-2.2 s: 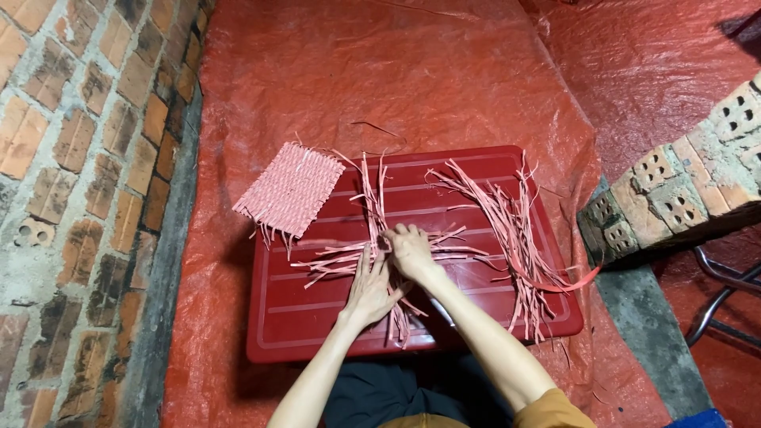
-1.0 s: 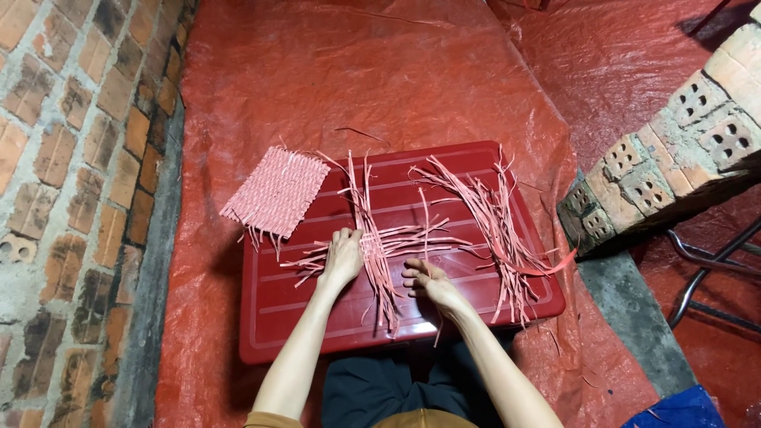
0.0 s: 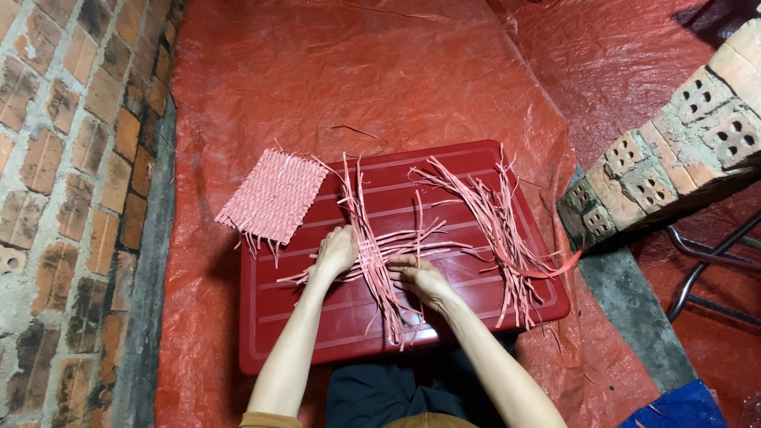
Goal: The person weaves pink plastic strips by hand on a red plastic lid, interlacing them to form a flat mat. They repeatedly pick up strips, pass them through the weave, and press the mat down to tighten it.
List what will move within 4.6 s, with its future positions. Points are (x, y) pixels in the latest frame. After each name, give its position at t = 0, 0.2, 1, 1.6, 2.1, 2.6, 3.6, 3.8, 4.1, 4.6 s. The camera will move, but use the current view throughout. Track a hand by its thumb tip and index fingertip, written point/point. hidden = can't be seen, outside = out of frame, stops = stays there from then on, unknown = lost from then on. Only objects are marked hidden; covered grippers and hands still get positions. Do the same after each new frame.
left hand: (352, 243)/(352, 244) (353, 241)/(353, 246) (343, 244)/(343, 244) (351, 241)/(351, 242) (348, 256)/(351, 251) (351, 278)/(348, 269) (349, 267)/(350, 253) stops
right hand: (401, 270)/(389, 258) (400, 270)/(389, 257) (387, 257)/(373, 246) (390, 255)/(377, 245) (394, 256)/(385, 241) (400, 256)/(389, 247) (379, 256)/(370, 251) (380, 258)/(372, 255) stops

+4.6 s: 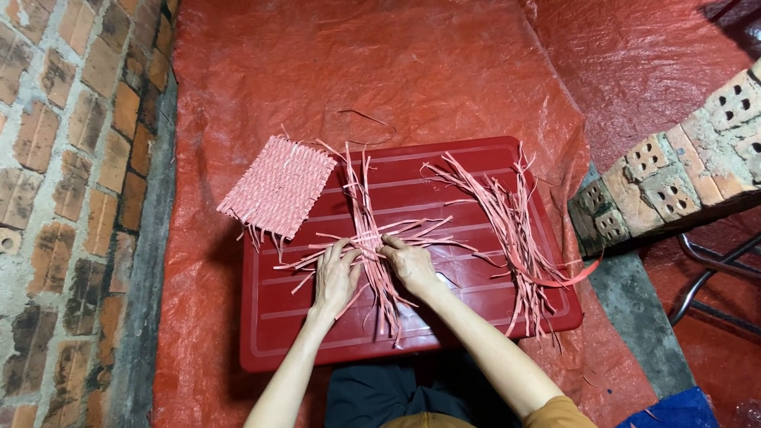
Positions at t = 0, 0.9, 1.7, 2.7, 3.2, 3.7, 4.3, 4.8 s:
left hand: (358, 267)/(360, 255) (359, 268)/(353, 248) (359, 266)/(355, 240) stops
right hand: (387, 254)/(382, 257) (395, 254)/(377, 229) (390, 260)/(378, 231) (388, 254)/(378, 234) (388, 252)/(377, 236) (391, 253)/(379, 237) stops

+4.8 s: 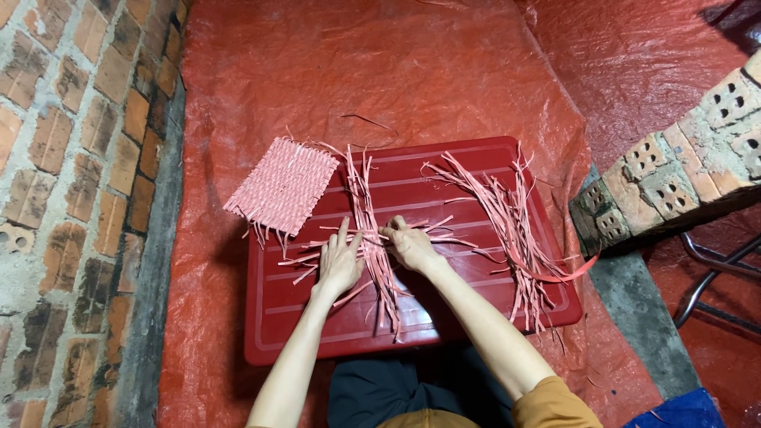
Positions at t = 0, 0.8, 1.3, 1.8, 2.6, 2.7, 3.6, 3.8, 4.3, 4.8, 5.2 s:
left hand: (362, 263)/(361, 236) (359, 252)/(365, 238) (365, 268)/(371, 239) (374, 259)/(370, 240) (363, 266)/(371, 238) (363, 264)/(371, 240) (373, 263)/(373, 238) (377, 260)/(372, 237) (380, 262)/(374, 240) stops
right hand: (391, 249)/(383, 237) (389, 250)/(381, 239) (387, 251)/(380, 239) (389, 253)/(381, 241) (392, 253)/(383, 240) (392, 253)/(383, 241) (398, 252)/(382, 239) (397, 253)/(383, 240) (392, 251)/(382, 235) (406, 280)/(405, 274) (408, 287)/(410, 282)

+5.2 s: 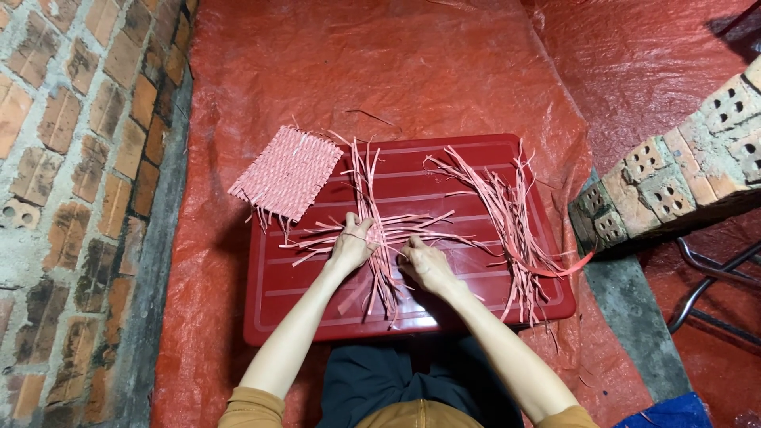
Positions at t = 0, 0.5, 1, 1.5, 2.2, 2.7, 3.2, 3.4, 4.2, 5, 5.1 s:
single pink plastic strip: (430, 264) (505, 268) (475, 193) (485, 192) hidden hidden hidden hidden hidden hidden hidden
right hand: (402, 268)/(404, 263) (492, 287)/(487, 279) (475, 196)/(472, 186) (474, 199)/(474, 191) (397, 248)/(388, 225) (397, 248)/(388, 229) (396, 249)/(389, 233) (396, 249)/(390, 234) (394, 249)/(390, 234) (393, 250)/(388, 218) (392, 249)/(386, 223)

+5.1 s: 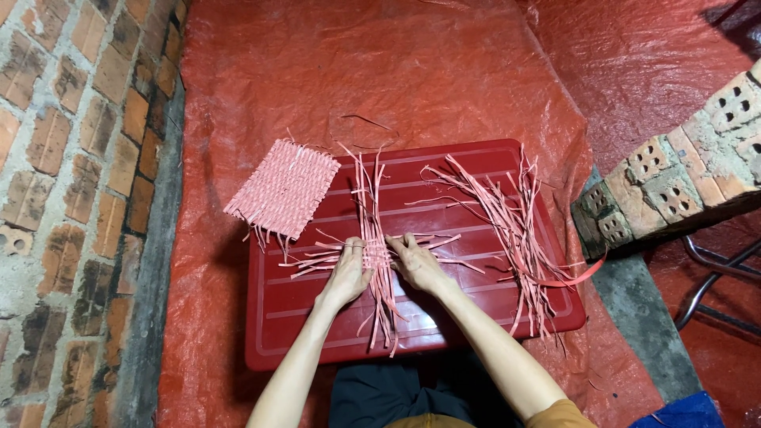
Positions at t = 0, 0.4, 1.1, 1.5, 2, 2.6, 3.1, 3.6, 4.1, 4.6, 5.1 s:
right hand: (393, 267)/(386, 240) (393, 266)/(386, 246) (392, 267)/(387, 250) (396, 261)/(387, 245) (397, 259)/(386, 246) (387, 269)/(372, 247) stops

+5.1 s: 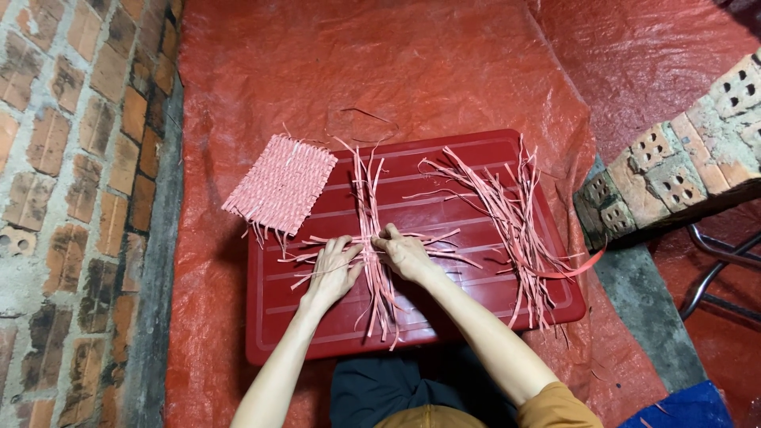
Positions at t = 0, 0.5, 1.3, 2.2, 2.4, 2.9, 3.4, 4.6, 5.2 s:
right hand: (380, 260)/(371, 245) (378, 260)/(368, 246) (378, 261)/(368, 236) (378, 259)/(371, 245) (377, 260)/(370, 245) (377, 258)/(370, 244) (386, 245)/(378, 224) (390, 257)/(384, 255) (390, 258)/(382, 257)

